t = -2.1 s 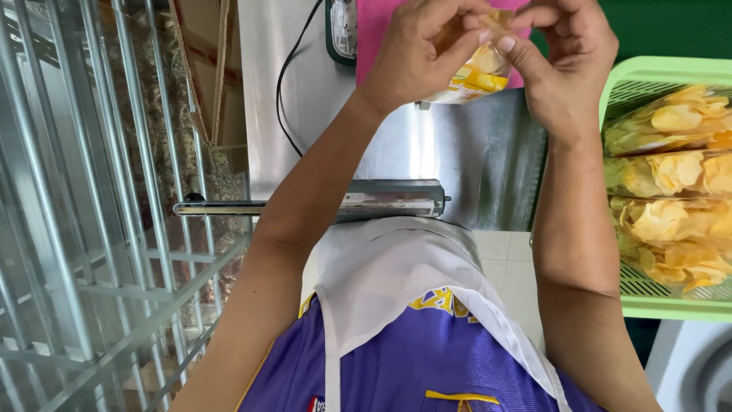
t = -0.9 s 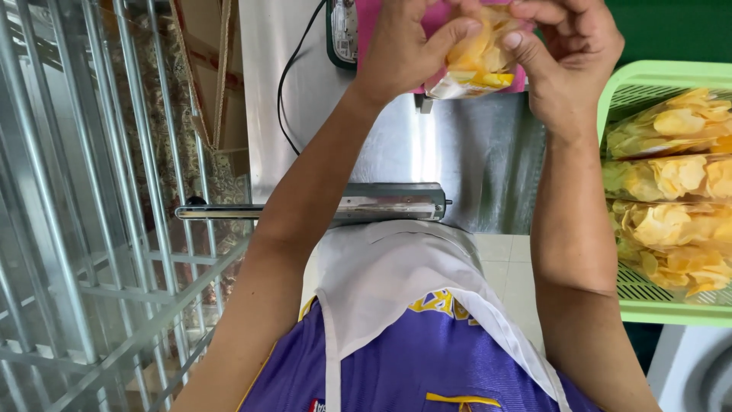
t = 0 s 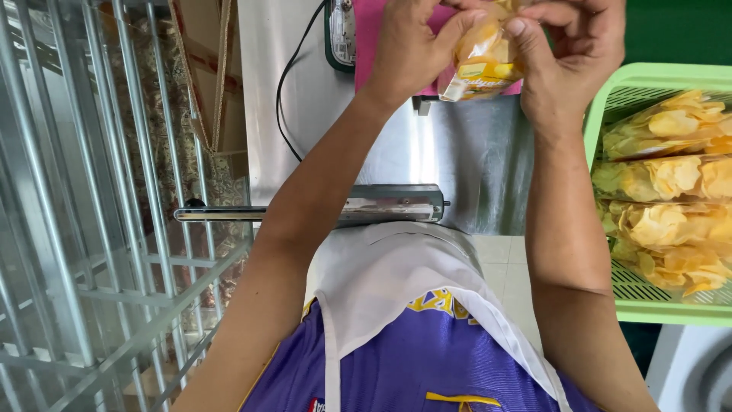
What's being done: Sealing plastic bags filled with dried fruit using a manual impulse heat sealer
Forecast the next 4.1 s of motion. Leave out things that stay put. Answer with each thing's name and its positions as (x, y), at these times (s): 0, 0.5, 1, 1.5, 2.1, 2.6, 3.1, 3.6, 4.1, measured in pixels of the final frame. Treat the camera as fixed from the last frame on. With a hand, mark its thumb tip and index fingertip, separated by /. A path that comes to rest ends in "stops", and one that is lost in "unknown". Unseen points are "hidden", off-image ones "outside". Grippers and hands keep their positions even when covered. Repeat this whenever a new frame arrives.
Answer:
clear bag of yellow chips with yellow label: (483, 55) (480, 65) (483, 62) (477, 58) (467, 60) (456, 72) (465, 67) (468, 62) (471, 56)
left hand: (480, 9)/(466, 7) (487, 27)/(472, 36) (487, 26)/(478, 30) (474, 21)/(485, 6) (473, 27)/(472, 34) (473, 32)/(478, 31) (474, 27)/(468, 33) (469, 35)/(460, 8) (459, 40)/(462, 33)
right hand: (514, 14)/outside (508, 33)/outside (518, 19)/(531, 11) (513, 15)/(507, 29) (524, 23)/(521, 2) (487, 23)/(493, 29) (506, 26)/(506, 20) (500, 29)/(516, 6) (498, 41)/(500, 44)

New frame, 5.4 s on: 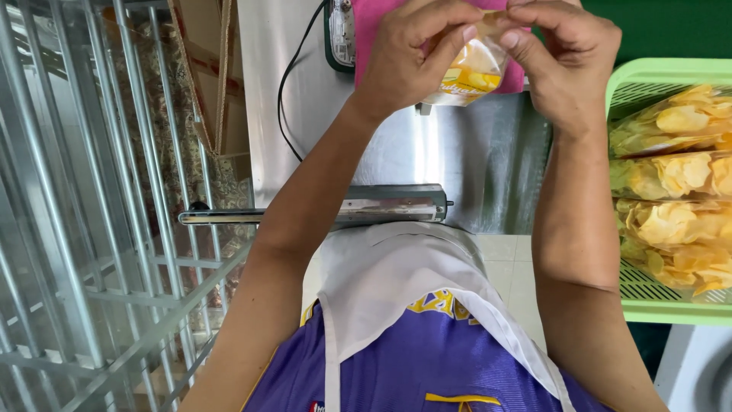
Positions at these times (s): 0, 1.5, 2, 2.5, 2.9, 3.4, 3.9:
clear bag of yellow chips with yellow label: (474, 64) (474, 42) (477, 48) (485, 52) stops
right hand: (501, 29)/(511, 14) (513, 10)/(516, 11) (511, 24)/(514, 20) outside/(521, 1) (526, 4)/outside (525, 1)/outside (519, 7)/(530, 4)

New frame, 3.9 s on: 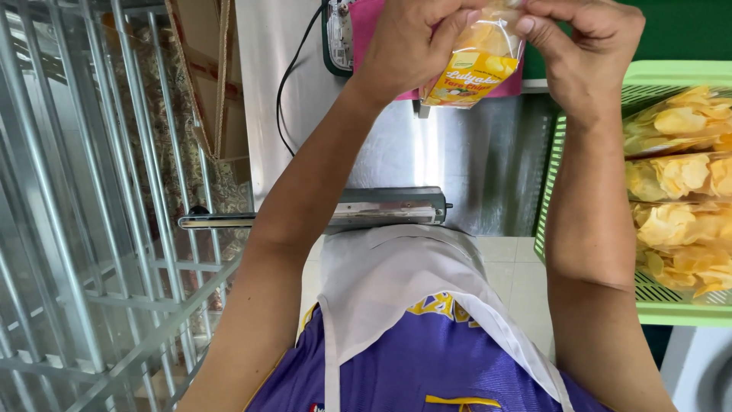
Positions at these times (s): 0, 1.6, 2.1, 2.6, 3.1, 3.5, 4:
clear bag of yellow chips with yellow label: (479, 57) (470, 81) (409, 183) (383, 177) (378, 201) (376, 207) (378, 209)
left hand: (467, 7)/(479, 8) (454, 52)/(454, 53) (415, 153)/(399, 153) (362, 191)/(366, 192) (353, 216)/(363, 217) (356, 228)/(363, 227) (373, 236)/(376, 219)
right hand: (514, 13)/(525, 10) (512, 52)/(501, 47) (448, 147)/(440, 148) (399, 192)/(393, 194) (393, 219)/(385, 219) (391, 224)/(383, 223) (385, 233)/(382, 229)

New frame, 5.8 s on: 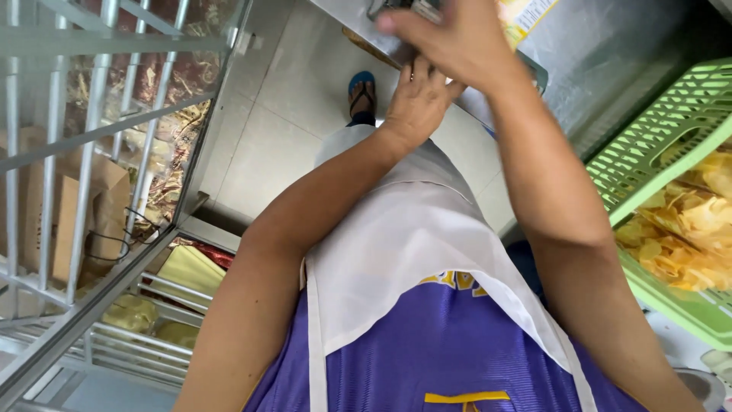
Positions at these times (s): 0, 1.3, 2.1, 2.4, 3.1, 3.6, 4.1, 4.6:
clear bag of yellow chips with yellow label: (526, 16) (503, 14) (512, 10) (514, 10) (517, 3) (516, 4) (516, 0) outside
grey-blue impulse heat sealer with lever arm: hidden (465, 41) (460, 38) (463, 35) (462, 31) (461, 28) (455, 35) (398, 25)
left hand: (440, 86)/(463, 72) (430, 84)/(482, 55) (436, 86)/(481, 54) (432, 92)/(482, 56) (429, 94)/(483, 56) (432, 93)/(483, 57) (437, 87)/(481, 56) (442, 72)/(471, 57)

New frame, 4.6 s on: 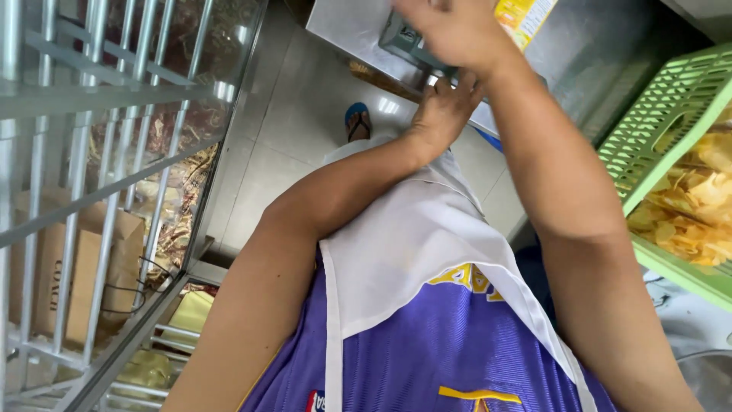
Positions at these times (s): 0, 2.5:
grey-blue impulse heat sealer with lever arm: (419, 48) (480, 74)
right hand: outside/(426, 13) (577, 40)/outside

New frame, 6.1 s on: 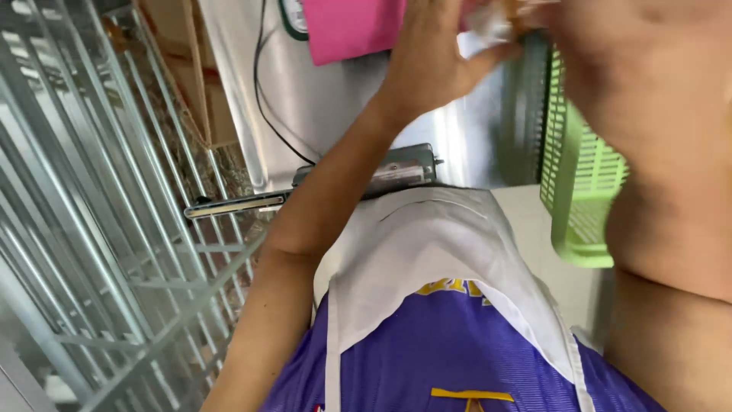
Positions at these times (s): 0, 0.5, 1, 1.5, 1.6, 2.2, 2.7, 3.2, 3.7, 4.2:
clear bag of yellow chips with yellow label: (503, 18) outside outside outside outside outside outside outside stops
left hand: (509, 49)/outside (452, 10)/outside outside (446, 8)/outside (447, 8)/outside (440, 2)/outside outside outside outside (415, 8)/outside
right hand: (563, 16)/(538, 27) outside outside (429, 14)/outside (427, 10)/outside (424, 9)/outside outside outside outside outside

